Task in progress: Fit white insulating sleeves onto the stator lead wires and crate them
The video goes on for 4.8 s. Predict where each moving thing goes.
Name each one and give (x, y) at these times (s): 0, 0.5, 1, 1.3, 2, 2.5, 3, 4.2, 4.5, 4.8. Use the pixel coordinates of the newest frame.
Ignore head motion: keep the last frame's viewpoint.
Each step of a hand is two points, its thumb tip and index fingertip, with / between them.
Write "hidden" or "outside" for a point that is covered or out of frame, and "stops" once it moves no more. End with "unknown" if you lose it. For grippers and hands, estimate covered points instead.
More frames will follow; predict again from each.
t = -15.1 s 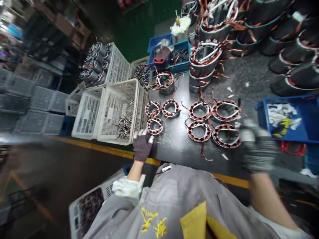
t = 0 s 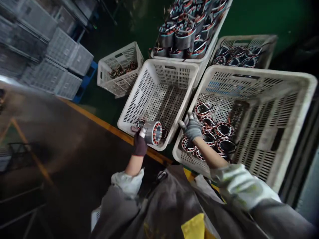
right hand: (180, 123)/(186, 117) (176, 119)/(185, 112) (192, 132)/(196, 119) (269, 214)/(268, 200) outside outside outside outside unknown

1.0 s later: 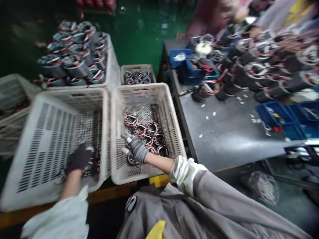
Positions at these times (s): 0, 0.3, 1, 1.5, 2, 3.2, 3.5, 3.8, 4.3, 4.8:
stack of stators with loose lead wires: (237, 80) (237, 80) (237, 80) (240, 75) (253, 93) (318, 103) (289, 103) (291, 104) (287, 111) (284, 117)
right hand: (123, 150)/(122, 136) (194, 173)/(188, 164) (240, 132)/(235, 126) (243, 130)/(239, 124) (244, 130)/(241, 123) (260, 137)/(252, 138) (279, 133)/(273, 133) outside/(316, 127) unknown

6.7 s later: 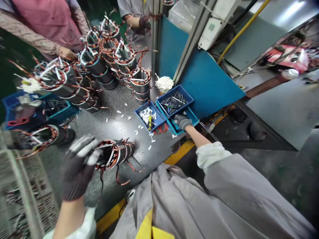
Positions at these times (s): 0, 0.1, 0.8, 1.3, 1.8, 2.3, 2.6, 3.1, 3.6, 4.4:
left hand: (100, 153)/(103, 142) (108, 147)/(111, 141) (107, 148)/(109, 142) (104, 146)/(105, 142) (104, 148)/(106, 143) (105, 147)/(107, 142) (106, 147)/(108, 141) (106, 147)/(107, 143) stops
right hand: (174, 121)/(174, 120) (175, 123)/(173, 122) (128, 139)/(125, 138) (162, 126)/(161, 126) (177, 119)/(175, 118) (181, 121)/(180, 119) (181, 120)/(182, 121) (156, 132)/(157, 130) (134, 137)/(134, 137) (127, 137)/(126, 139)

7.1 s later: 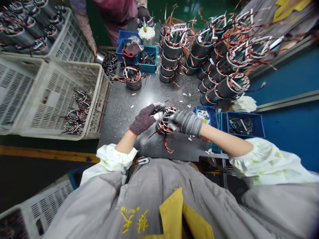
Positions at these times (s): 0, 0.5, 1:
left hand: (162, 115)/(163, 108) (164, 114)/(162, 105) (170, 109)/(173, 104)
right hand: (170, 122)/(170, 123) (167, 126)/(169, 128) (183, 114)/(180, 113)

